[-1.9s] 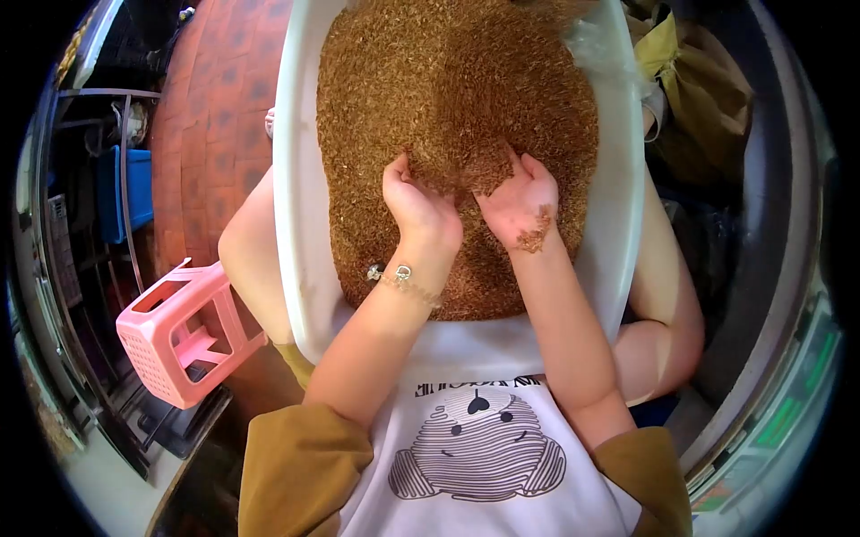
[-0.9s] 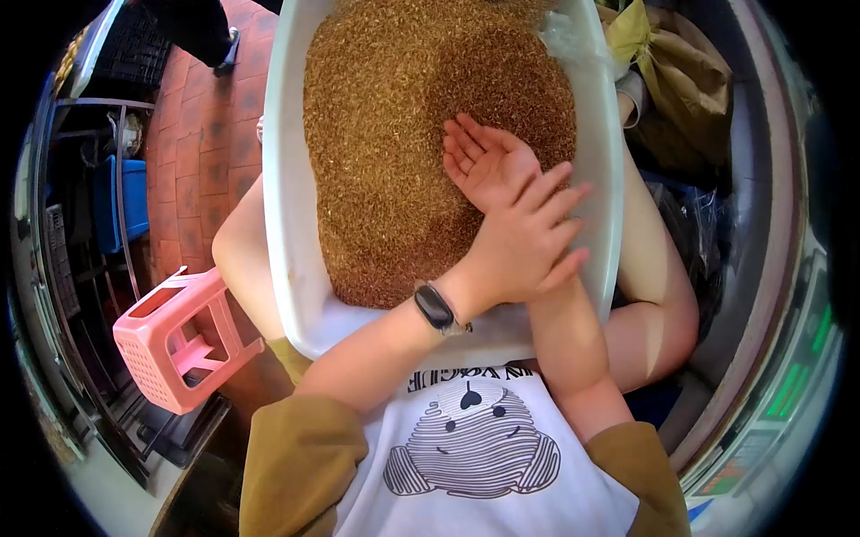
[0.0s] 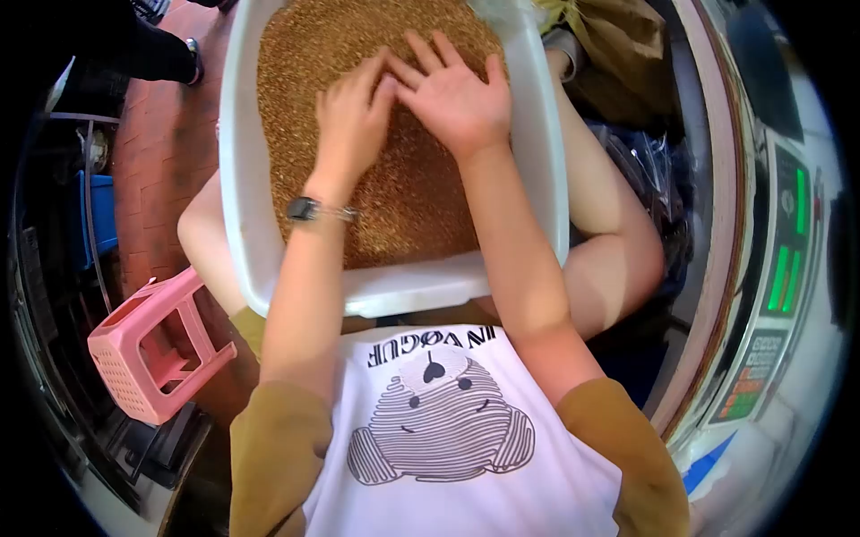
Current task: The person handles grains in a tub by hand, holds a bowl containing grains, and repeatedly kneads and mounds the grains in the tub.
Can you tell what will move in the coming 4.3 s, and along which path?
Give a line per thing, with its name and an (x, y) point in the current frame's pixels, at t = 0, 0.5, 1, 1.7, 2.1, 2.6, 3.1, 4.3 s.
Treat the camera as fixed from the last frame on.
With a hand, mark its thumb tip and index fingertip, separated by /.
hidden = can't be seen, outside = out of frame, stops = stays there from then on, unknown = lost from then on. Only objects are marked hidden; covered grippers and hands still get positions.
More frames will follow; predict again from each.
dark teal bowl: hidden hidden hidden hidden hidden (779, 85) (764, 55) (762, 80)
left hand: (390, 82)/(387, 53) (488, 262)/(523, 212) (498, 264)/(537, 216) (714, 159)/(755, 104) (778, 108)/(783, 71) (726, 79)/(753, 58) (717, 60)/(746, 36) (739, 69)/(772, 49)
right hand: (493, 54)/(434, 32) (523, 87)/(516, 66) (520, 88)/(518, 66) (511, 84)/(502, 72) (495, 80)/(490, 72) (485, 78)/(483, 72) (501, 79)/(500, 69) (515, 75)/(506, 73)

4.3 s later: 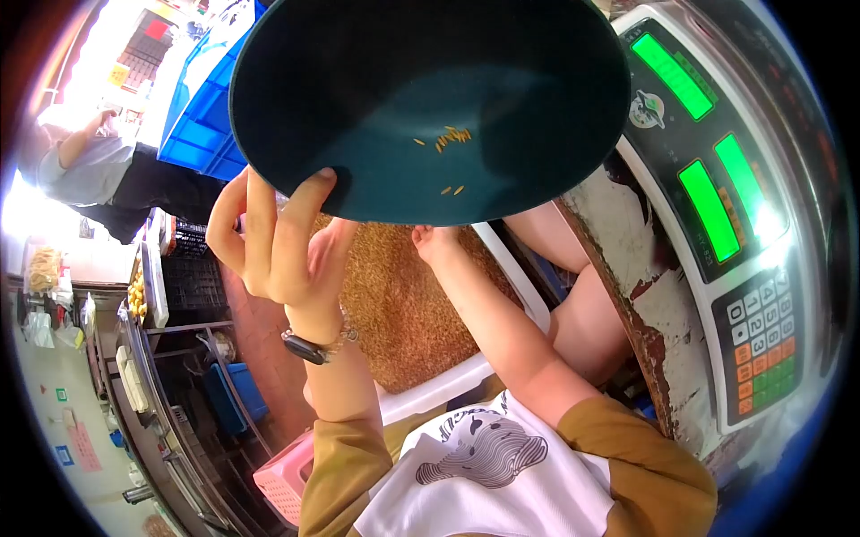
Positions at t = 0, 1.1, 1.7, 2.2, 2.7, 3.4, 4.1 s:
dark teal bowl: (430, 97) (389, 14) (484, 14) stops
left hand: (362, 191)/(322, 173) (386, 87)/(327, 68) (332, 266)/(330, 266) (357, 310)/(348, 299) stops
right hand: (438, 198)/(429, 205) (432, 211)/(424, 207) (423, 193)/(413, 198) (371, 253)/(380, 230) (347, 245)/(368, 253) (397, 312)/(392, 312) (409, 316)/(400, 309)

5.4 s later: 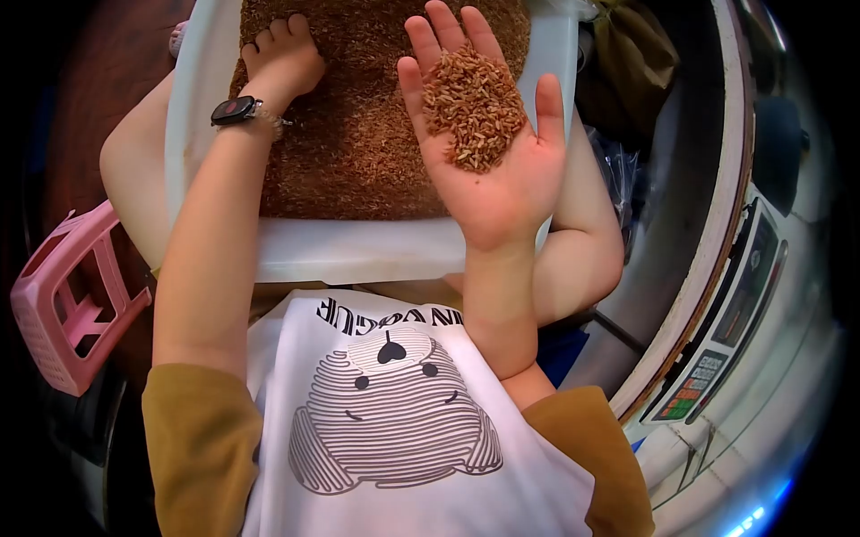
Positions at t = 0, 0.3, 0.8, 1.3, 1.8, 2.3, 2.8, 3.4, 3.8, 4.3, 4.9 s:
left hand: (303, 49)/(293, 25) (301, 47)/(293, 24) (300, 48)/(292, 26) (302, 48)/(293, 25) (302, 50)/(292, 25) (302, 48)/(293, 25) (302, 48)/(293, 25) (300, 49)/(294, 25) (295, 53)/(291, 26) (302, 61)/(306, 30) (318, 97)/(312, 105)
right hand: (560, 77)/(490, 12) (586, 86)/(501, 10) unknown

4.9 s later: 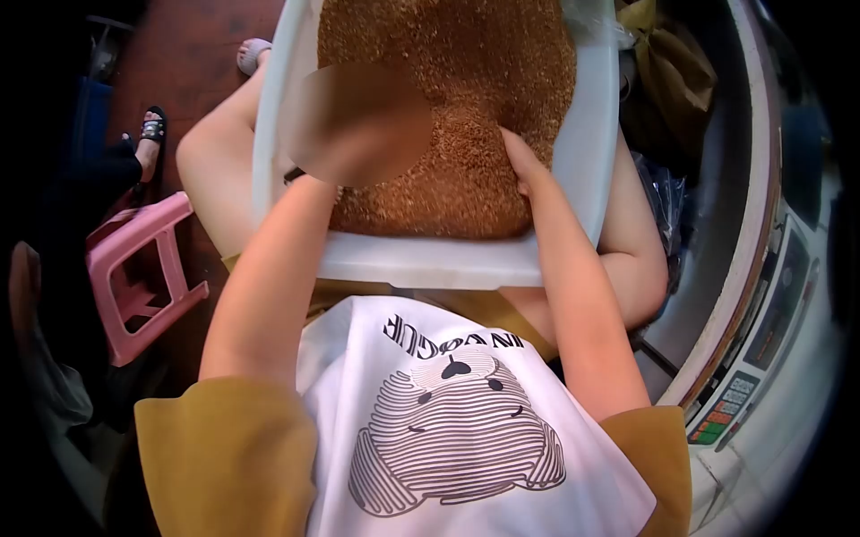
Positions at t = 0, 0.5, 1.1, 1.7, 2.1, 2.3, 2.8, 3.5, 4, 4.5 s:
reddish-brown rice grains: (443, 114) (470, 68) (454, 77) (451, 79) (448, 76) (448, 71) (466, 68) (447, 80) (441, 86) (446, 87)
left hand: (388, 120)/(381, 127) (409, 57)/(432, 76) (368, 147)/(354, 153) (358, 156)/(364, 164) (405, 99)/(434, 109) (403, 92)/(425, 99) (427, 0)/(453, 0) (341, 152)/(339, 151) (367, 149)/(361, 155) (408, 104)/(440, 112)
right hand: (492, 122)/(476, 136) (530, 85)/(496, 79) (498, 158)/(495, 163) (469, 140)/(442, 149) (496, 93)/(453, 91) (492, 89)/(467, 83) (561, 27)/(510, 3) (532, 145)/(533, 146) (484, 154)/(472, 164) (480, 107)/(442, 103)

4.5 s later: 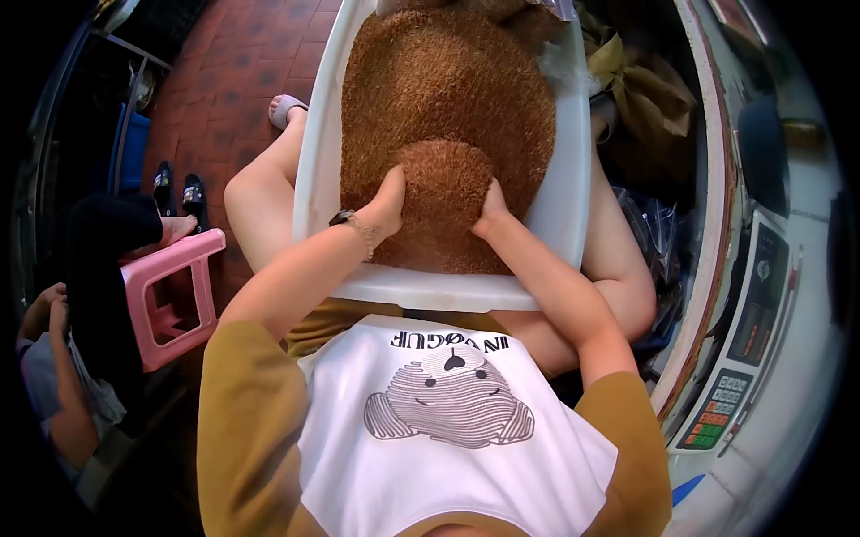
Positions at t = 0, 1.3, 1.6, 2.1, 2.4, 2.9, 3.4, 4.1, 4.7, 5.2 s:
reddish-brown rice grains: (445, 148) (413, 143) (413, 143) (438, 155) (442, 169) (444, 161) (444, 144) (441, 137) stops
left hand: (415, 163)/(441, 168) (435, 169)/(428, 161) (428, 197)/(421, 197) (423, 214)/(418, 205) (421, 209)/(412, 201) (417, 211)/(410, 208) (416, 209)/(405, 207) (412, 197)/(400, 203) (404, 214)/(395, 217) (392, 223)/(386, 225)
right hand: (472, 163)/(442, 161) (446, 167)/(445, 157) (432, 196)/(434, 189) (443, 223)/(446, 232) (446, 205)/(439, 220) (442, 205)/(451, 213) (449, 206)/(448, 219) (423, 81)/(418, 72) (493, 190)/(499, 202) (476, 185)/(484, 192)

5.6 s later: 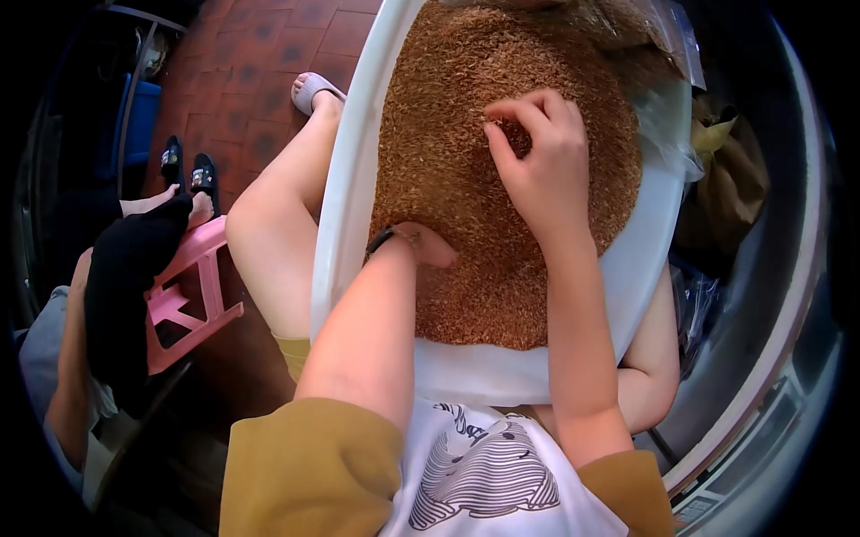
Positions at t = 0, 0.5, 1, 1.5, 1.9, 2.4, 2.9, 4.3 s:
left hand: (429, 258)/(417, 254) (425, 260)/(416, 255) (424, 254)/(419, 251) (434, 254)/(429, 245) (447, 262)/(428, 252) (495, 277)/(490, 289) (529, 143)/(516, 119) (481, 128)/(513, 141)
right hand: (500, 127)/(501, 119) (451, 98)/(454, 79) (536, 211)/(543, 216) (539, 279)/(545, 292) (535, 273)/(542, 291) (535, 269)/(534, 284) (545, 250)/(546, 247) (584, 181)/(554, 169)

